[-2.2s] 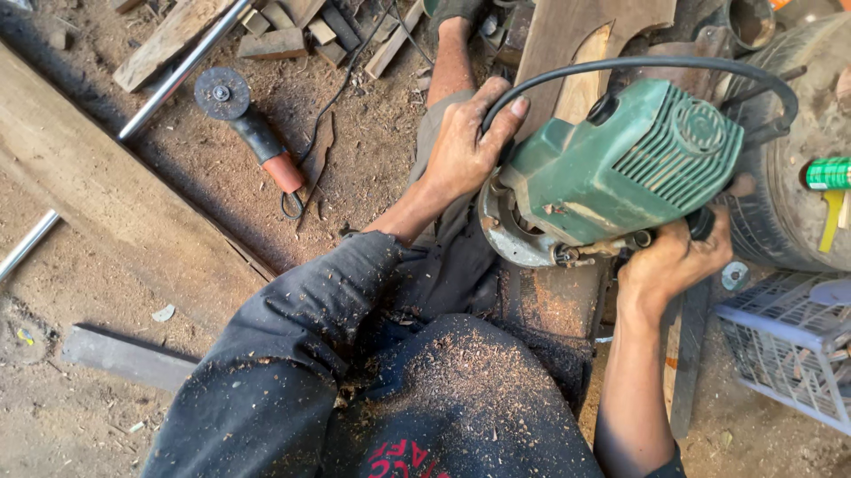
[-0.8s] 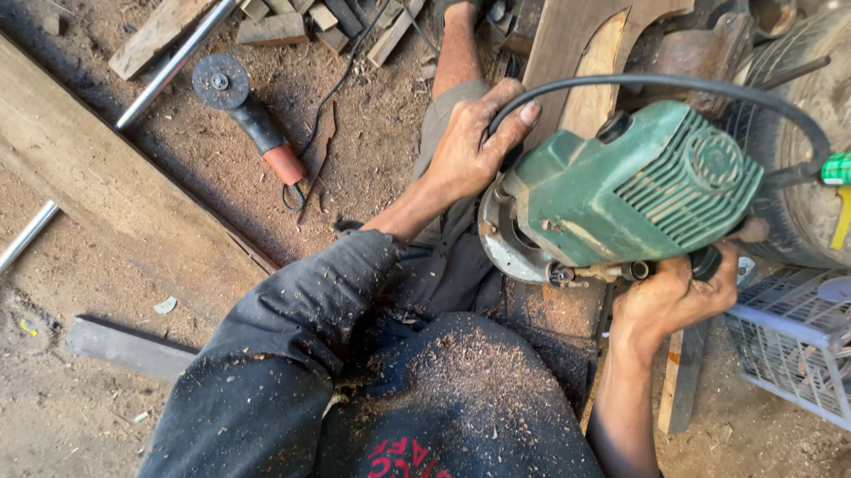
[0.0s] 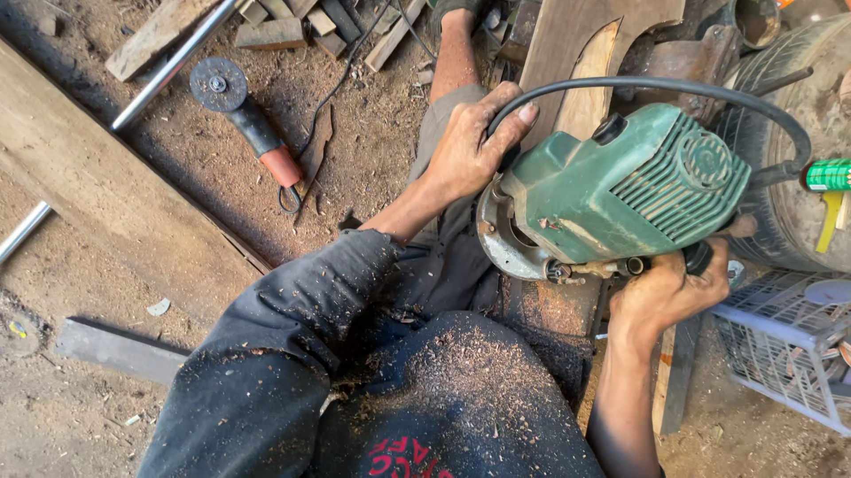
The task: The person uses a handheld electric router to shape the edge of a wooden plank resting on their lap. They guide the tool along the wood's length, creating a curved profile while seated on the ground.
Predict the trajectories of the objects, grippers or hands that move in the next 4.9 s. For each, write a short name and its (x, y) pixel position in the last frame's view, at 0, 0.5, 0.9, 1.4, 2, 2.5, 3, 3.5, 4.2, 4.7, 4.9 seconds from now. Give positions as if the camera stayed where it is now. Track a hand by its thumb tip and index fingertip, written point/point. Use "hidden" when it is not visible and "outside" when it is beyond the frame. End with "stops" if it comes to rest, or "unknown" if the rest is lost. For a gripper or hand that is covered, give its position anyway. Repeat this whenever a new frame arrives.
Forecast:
green electric router: (620, 190) (620, 183) (630, 172) (636, 143) (630, 159) (625, 183) (627, 187) (633, 181) (637, 159) (643, 152) (646, 148)
left hand: (529, 112)/(518, 120) (534, 105)/(521, 116) (540, 94)/(530, 99) (548, 66)/(538, 72) (540, 81)/(533, 86) (533, 105)/(525, 111) (540, 105)/(526, 116) (544, 100)/(534, 112) (547, 82)/(538, 87) (549, 78)/(544, 80) (551, 75)/(545, 77)
right hand: (664, 241)/(674, 229) (665, 243)/(672, 245) (674, 224)/(681, 222) (683, 195)/(688, 193) (678, 211)/(683, 199) (669, 235)/(675, 225) (674, 243)/(680, 234) (680, 237)/(681, 234) (679, 215)/(689, 206) (690, 205)/(695, 197) (692, 205)/(697, 188)

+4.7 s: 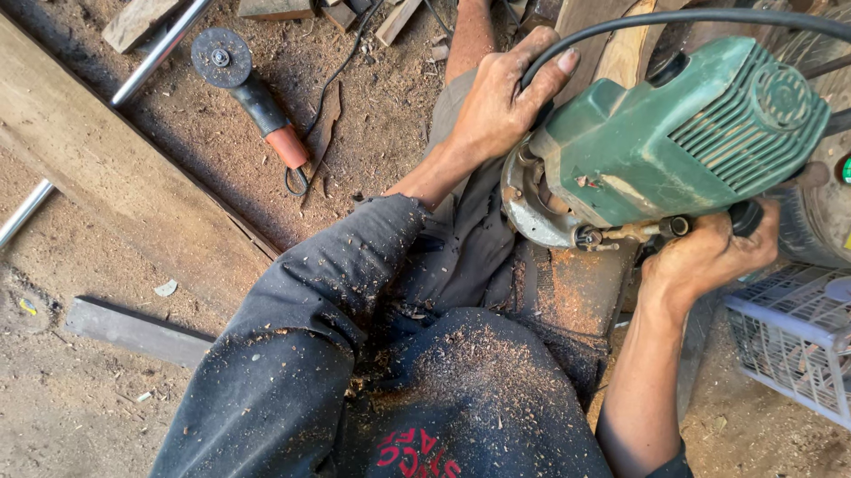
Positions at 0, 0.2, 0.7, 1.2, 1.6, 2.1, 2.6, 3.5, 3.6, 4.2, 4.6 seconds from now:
green electric router: (668, 141) (671, 136) (671, 139) (677, 127) (687, 108) (666, 113) (679, 108) (674, 109) (676, 110) (679, 102) (685, 111)
left hand: (569, 60)/(562, 62) (571, 56)/(564, 59) (571, 59)/(564, 65) (576, 46)/(567, 52) (584, 28)/(580, 24) (571, 27)/(555, 42) (586, 24)/(568, 42) (576, 28)/(561, 47) (578, 29)/(562, 49) (589, 16)/(575, 34) (596, 23)/(578, 37)
right hand: (716, 198)/(720, 189) (718, 198)/(723, 180) (715, 202)/(722, 193) (720, 192)/(726, 191) (731, 175)/(735, 174) (719, 170)/(724, 159) (735, 157)/(738, 147) (733, 151)/(741, 125) (737, 152)/(744, 124) (725, 169)/(727, 162) (732, 169)/(736, 156)

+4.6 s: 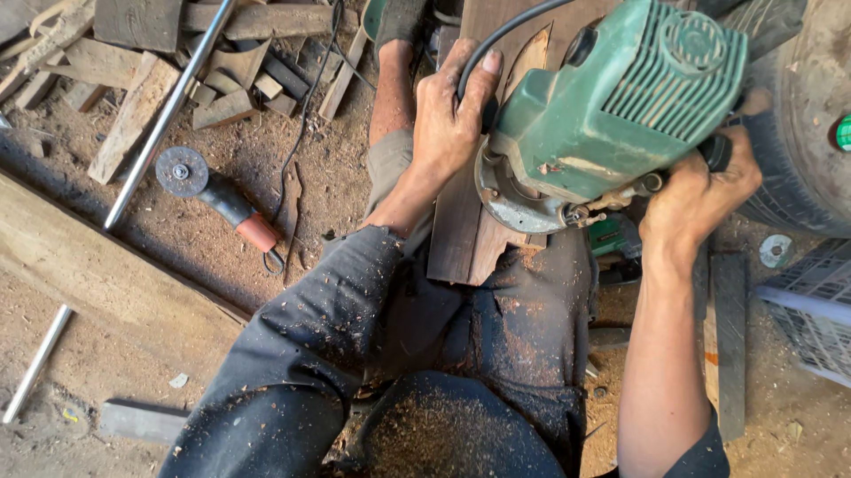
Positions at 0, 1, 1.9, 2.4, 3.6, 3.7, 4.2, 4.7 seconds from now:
green electric router: (614, 109) (612, 136) (613, 138) (610, 140) (608, 151) (610, 154) stops
left hand: (493, 56)/(487, 69) (490, 75)/(487, 90) (488, 85)/(482, 103) (487, 85)/(483, 105) (491, 92)/(485, 110) (492, 93)/(484, 113) (494, 97)/(489, 117) (490, 102)/(487, 118)
right hand: (688, 148)/(687, 134) (688, 169)/(687, 149) (707, 153)/(685, 150) (691, 158)/(684, 143) (687, 173)/(683, 152) (689, 180)/(685, 152) (689, 185)/(691, 158) (692, 187)/(692, 163)

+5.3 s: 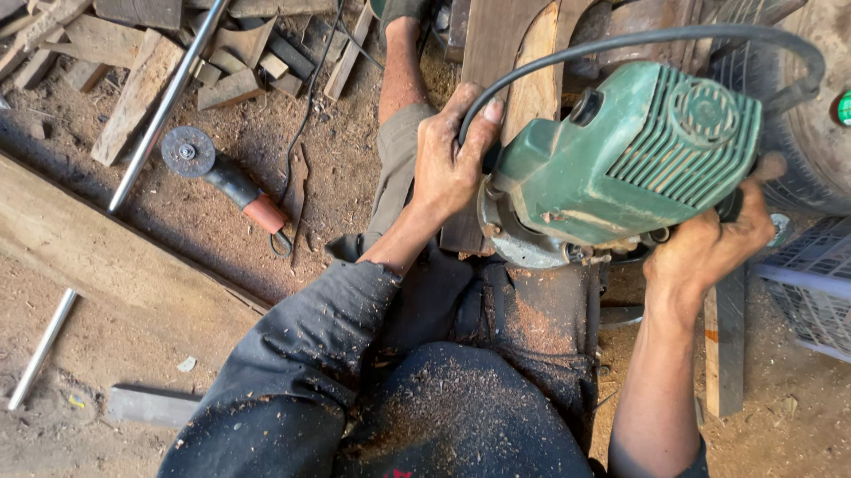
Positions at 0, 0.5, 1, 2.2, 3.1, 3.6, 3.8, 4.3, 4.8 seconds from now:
green electric router: (620, 159) (628, 130) (628, 118) (625, 109) (629, 104) (639, 108) (632, 109) (632, 92) (618, 70)
left hand: (494, 102)/(490, 122) (498, 77)/(492, 100) (499, 62)/(496, 78) (502, 58)/(493, 79) (502, 49)/(498, 66) (508, 56)/(499, 73) (506, 51)/(500, 70) (508, 36)/(502, 51) (506, 9)/(503, 21)
right hand: (700, 184)/(701, 158) (708, 155)/(708, 124) (702, 150)/(699, 127) (701, 141)/(695, 125) (704, 139)/(697, 130) (712, 141)/(709, 116) (707, 142)/(702, 125) (703, 136)/(698, 126) (702, 115)/(700, 110)

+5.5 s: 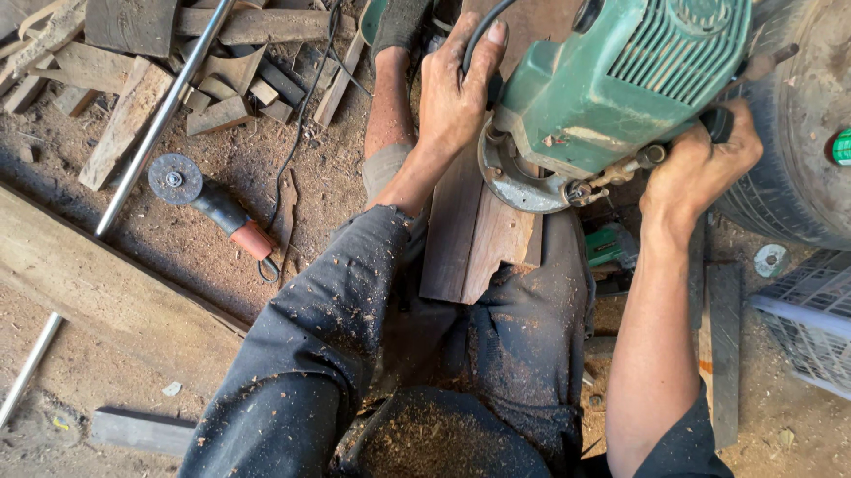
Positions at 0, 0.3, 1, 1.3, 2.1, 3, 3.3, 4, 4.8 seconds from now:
green electric router: (609, 88) (611, 89) (614, 94) (614, 98) (615, 121) (614, 139) (612, 106) (606, 79) (611, 101)
left hand: (495, 32)/(490, 45) (495, 34)/(492, 46) (498, 39)/(495, 48) (498, 43)/(494, 55) (496, 63)/(495, 79) (495, 78)/(493, 96) (492, 48)/(489, 69) (495, 20)/(497, 15) (497, 39)/(497, 56)
right hand: (690, 125)/(686, 117) (691, 130)/(684, 123) (694, 138)/(691, 134) (695, 142)/(693, 139) (691, 164)/(691, 161) (690, 179)/(690, 164) (689, 155)/(690, 145) (683, 128)/(683, 125) (688, 153)/(688, 154)

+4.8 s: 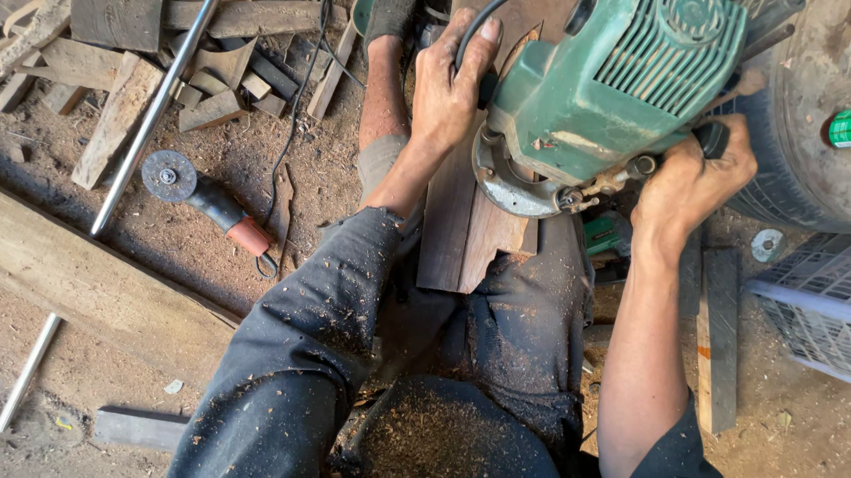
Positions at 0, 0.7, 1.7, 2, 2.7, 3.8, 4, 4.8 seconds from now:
green electric router: (605, 90) (606, 128) (609, 166) (611, 171) (611, 177) (544, 91) (562, 131) (580, 166)
left hand: (488, 29)/(488, 45) (486, 66)/(484, 84) (485, 103)/(483, 121) (486, 107)/(483, 128) (484, 110)/(482, 127) (383, 27)/(395, 51) (415, 70)/(423, 92) (458, 105)/(457, 120)
right hand: (684, 142)/(684, 143) (683, 175)/(682, 166) (687, 195)/(684, 173) (690, 202)/(688, 180) (694, 201)/(697, 176) (657, 97)/(654, 80) (669, 130)/(664, 147) (676, 167)/(667, 161)

